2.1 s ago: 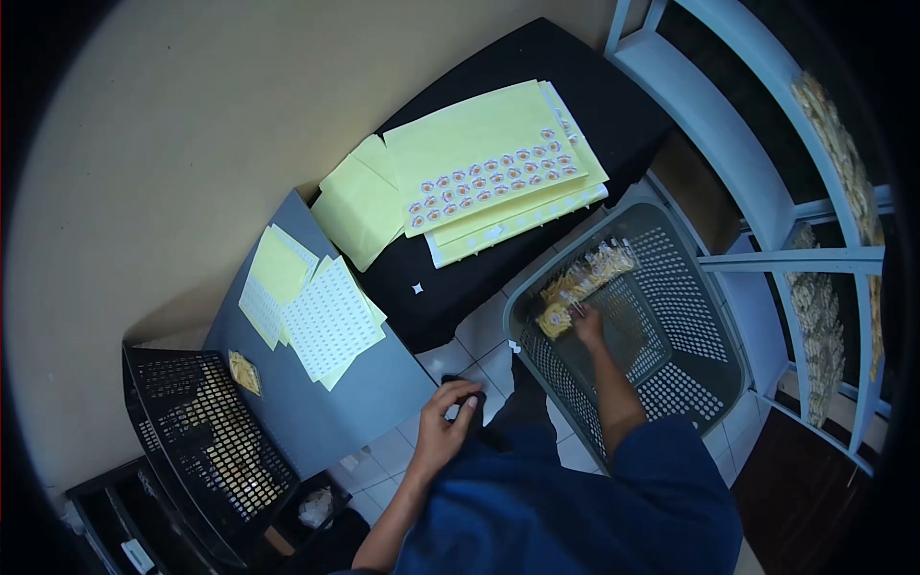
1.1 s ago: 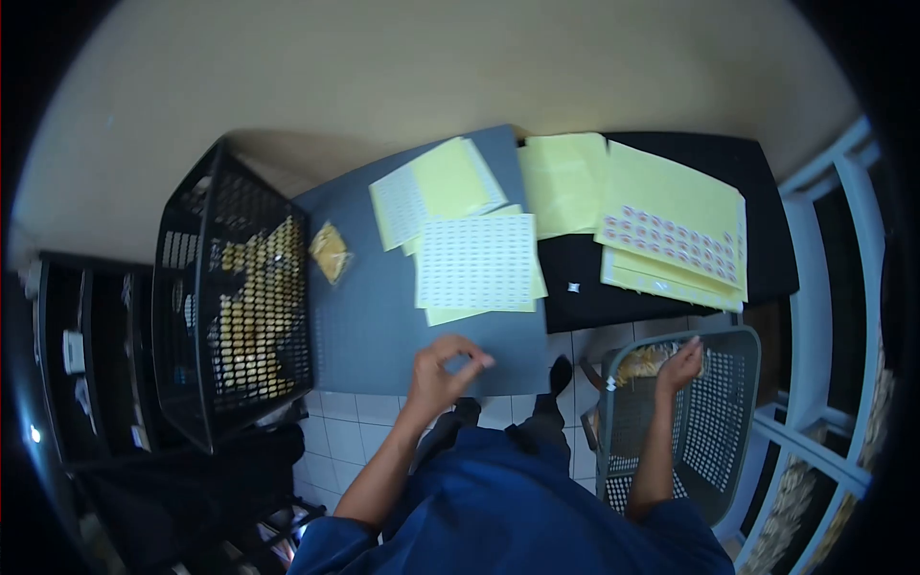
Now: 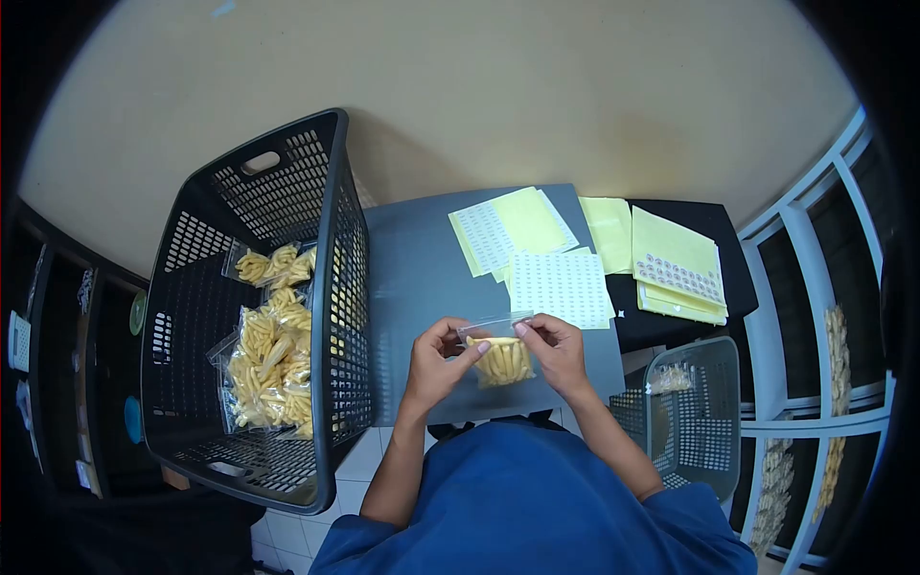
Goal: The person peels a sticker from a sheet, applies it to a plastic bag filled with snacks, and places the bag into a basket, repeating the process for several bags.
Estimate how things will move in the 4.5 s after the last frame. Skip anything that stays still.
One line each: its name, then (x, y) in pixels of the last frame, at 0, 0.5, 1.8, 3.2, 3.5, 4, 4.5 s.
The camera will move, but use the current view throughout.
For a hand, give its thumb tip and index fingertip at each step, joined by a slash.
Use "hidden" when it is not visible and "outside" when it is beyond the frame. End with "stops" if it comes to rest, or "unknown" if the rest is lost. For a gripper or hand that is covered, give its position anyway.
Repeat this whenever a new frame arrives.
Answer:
clear bag of yellow snack sticks: (503, 356) (521, 362) (503, 385) (474, 349) stops
sheet of small white labels: (559, 290) (559, 290) (559, 290) (582, 289) (568, 297) (537, 294) (542, 287)
left hand: (482, 339)/(481, 331) (503, 328)/(504, 325) (479, 348)/(482, 350) (459, 316)/(462, 304) (509, 315)/(511, 305) (508, 333)/(501, 319) (523, 330)/(516, 317)
right hand: (518, 333)/(515, 331) (531, 333)/(529, 330) (537, 347)/(537, 352) (624, 304)/(624, 300) (612, 309)/(612, 306) (570, 322)/(577, 311) (535, 328)/(537, 325)

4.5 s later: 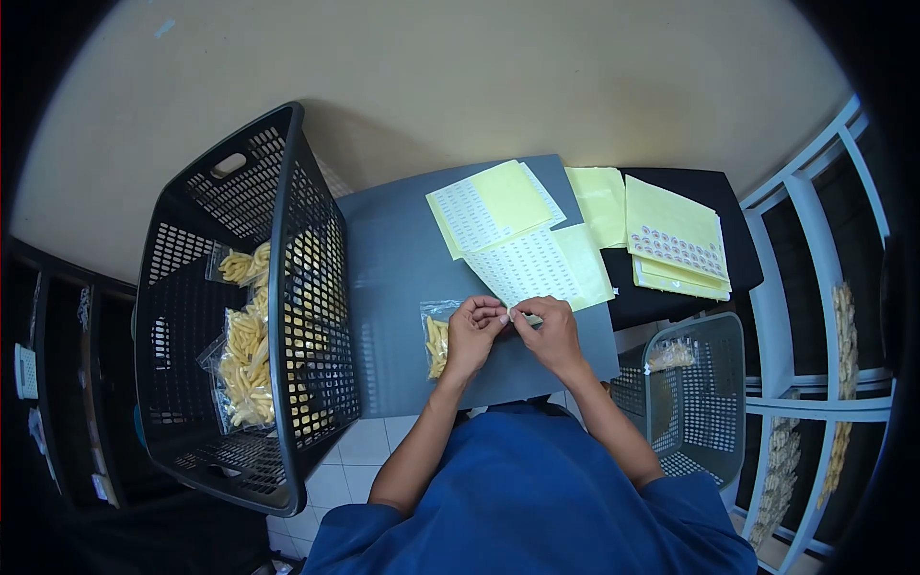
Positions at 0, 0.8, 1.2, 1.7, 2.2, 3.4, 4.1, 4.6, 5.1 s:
clear bag of yellow snack sticks: (440, 342) (440, 342) (440, 342) (446, 343) (466, 345) (493, 334) (477, 345) (472, 347) (478, 352)
small white label: hidden (503, 326) (504, 326) (524, 319) (521, 322) (478, 305) (464, 319) hidden hidden
left hand: (505, 316)/(497, 302) (505, 330)/(506, 321) (495, 334)/(494, 332) (437, 322)/(422, 313) (447, 322)/(448, 313) (472, 314)/(479, 301) (453, 314)/(460, 317) (449, 313)/(454, 318) (546, 278)/(537, 262)
right hand: (516, 314)/(518, 310) (516, 324)/(515, 316) (512, 325)/(510, 316) (527, 314)/(524, 315) (518, 324)/(519, 317) (478, 308)/(487, 300) (472, 324)/(480, 317) (595, 309)/(595, 305) (665, 242)/(665, 238)

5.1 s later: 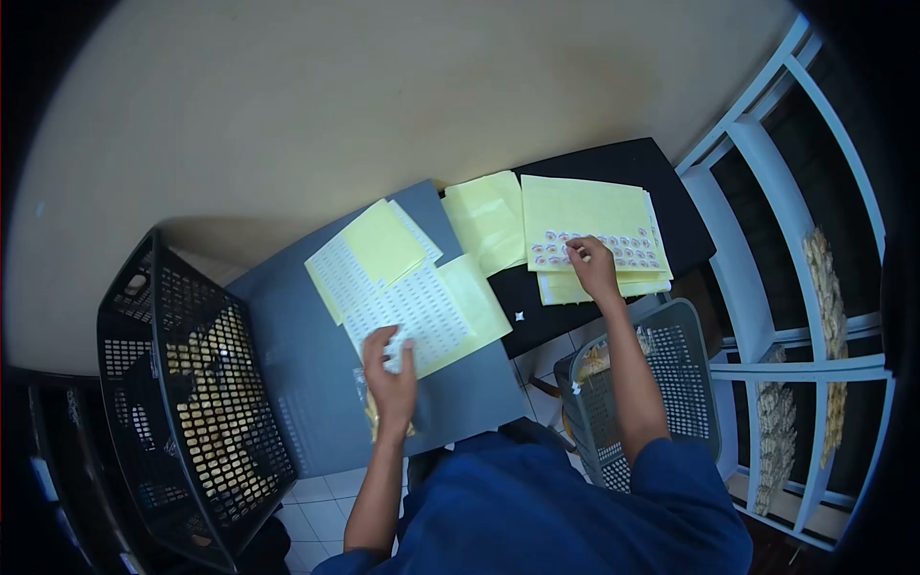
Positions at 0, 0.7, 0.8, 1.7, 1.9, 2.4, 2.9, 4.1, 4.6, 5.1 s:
round logo sticker: hidden (554, 235) (554, 235) (559, 235) (558, 235) (557, 236) (557, 238) (555, 240) (558, 245) (576, 242)
left hand: (406, 343)/(394, 328) (540, 239)/(525, 235) (539, 235)/(524, 230) (551, 225)/(548, 229) (549, 225)/(546, 228) (549, 226)/(538, 228) (549, 225)/(534, 228) (549, 221)/(536, 223) (548, 223)/(535, 225) (554, 212)/(544, 192)

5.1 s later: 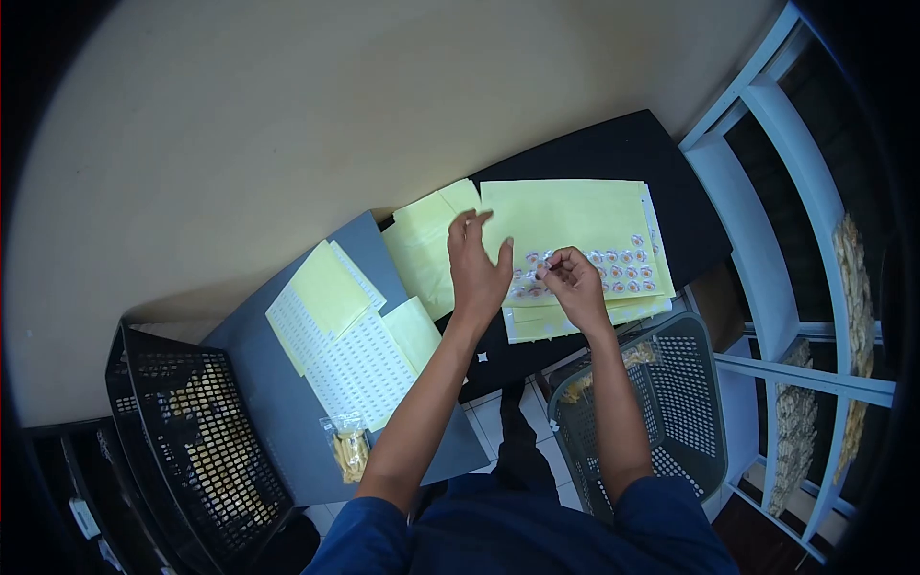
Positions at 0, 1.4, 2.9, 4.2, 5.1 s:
clear bag of yellow snack sticks: (349, 451) (323, 475) (323, 478) (363, 464) (434, 440)
round logo sticker: (542, 272) (318, 479) (322, 477) (361, 460) (434, 432)
left hand: (505, 244)/(489, 219) (313, 468)/(321, 453) (314, 470)/(319, 459) (354, 459)/(354, 443) (428, 433)/(420, 414)
right hand: (541, 270)/(546, 265) (318, 481)/(322, 473) (322, 485)/(314, 462) (361, 458)/(361, 436) (590, 383)/(590, 394)

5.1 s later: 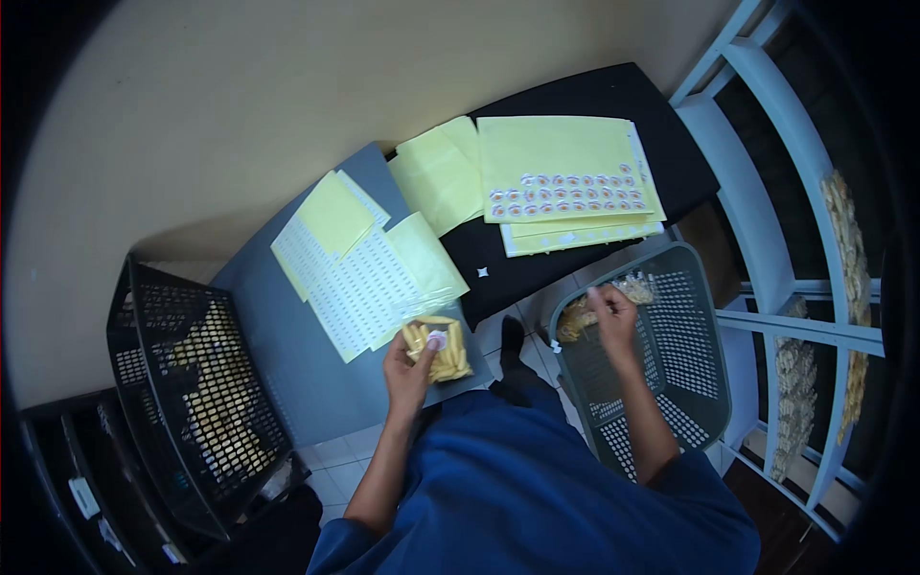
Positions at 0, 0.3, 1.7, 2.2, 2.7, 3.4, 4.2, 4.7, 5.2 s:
clear bag of yellow snack sticks: (437, 348) (477, 324) (571, 337) (573, 327) (570, 326) hidden hidden hidden hidden
round logo sticker: (437, 339) (477, 324) hidden hidden hidden hidden hidden hidden hidden
clear bag of yellow snack sticks: hidden hidden hidden hidden hidden hidden (177, 373) (211, 330) (187, 333)
pair of clear snack bags: hidden hidden hidden hidden hidden hidden (173, 380) (205, 338) (171, 344)
left hand: (431, 339)/(423, 322) (453, 319)/(464, 306) (540, 343)/(545, 330) (562, 317)/(570, 287) (570, 320)/(567, 287) (381, 424)/(371, 416) (162, 383)/(160, 371) (203, 351)/(198, 332) (163, 347)/(161, 331)
right hand: (589, 292)/(590, 305) (528, 310)/(527, 303) (575, 345)/(593, 342) (564, 331)/(569, 329) (559, 336)/(581, 329) (614, 227)/(602, 226) (155, 364)/(156, 352) (214, 340)/(213, 308) (189, 335)/(191, 321)

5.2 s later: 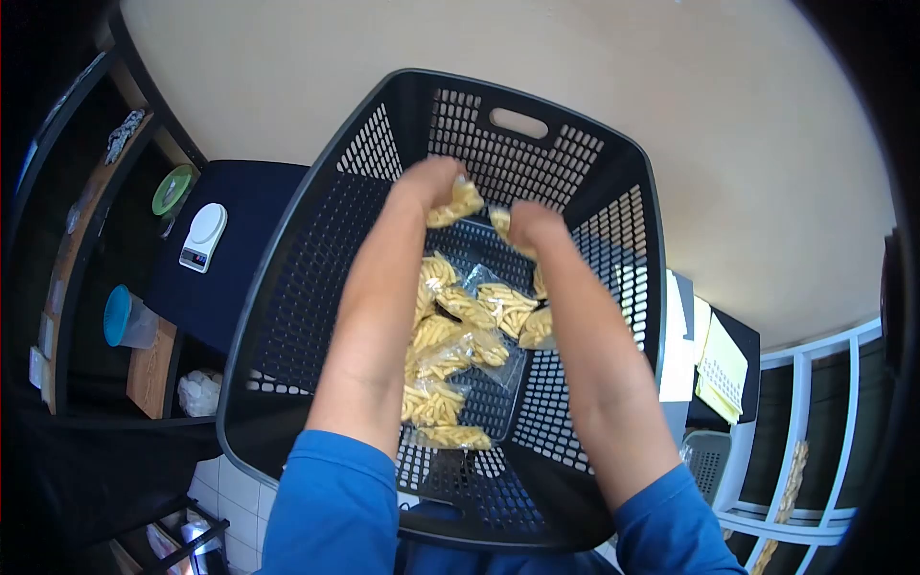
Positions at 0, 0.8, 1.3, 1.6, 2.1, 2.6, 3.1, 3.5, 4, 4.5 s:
clear bag of yellow snack sticks: (507, 229) (703, 314) (681, 380) (681, 407) (661, 426) (660, 415) (651, 422) (648, 423) (624, 419) (607, 437)
pair of clear snack bags: (454, 204) (738, 202) (624, 315) (587, 328) stops
left hand: (445, 194)/(464, 179) (751, 195)/(756, 183) (634, 329)/(638, 313) (650, 366)/(662, 337) (667, 403)/(665, 400) (661, 395)/(661, 395) (646, 396)/(645, 396) (645, 396)/(641, 397) (621, 393)/(617, 384) (631, 393)/(631, 377)
right hand: (516, 235)/(519, 226) (711, 318)/(715, 301) (695, 376)/(694, 369) (693, 393)/(693, 394) (679, 410)/(674, 406) (676, 407)/(672, 405) (674, 407)/(671, 407) (683, 401)/(677, 402) (696, 384)/(693, 392) (652, 397)/(670, 372)

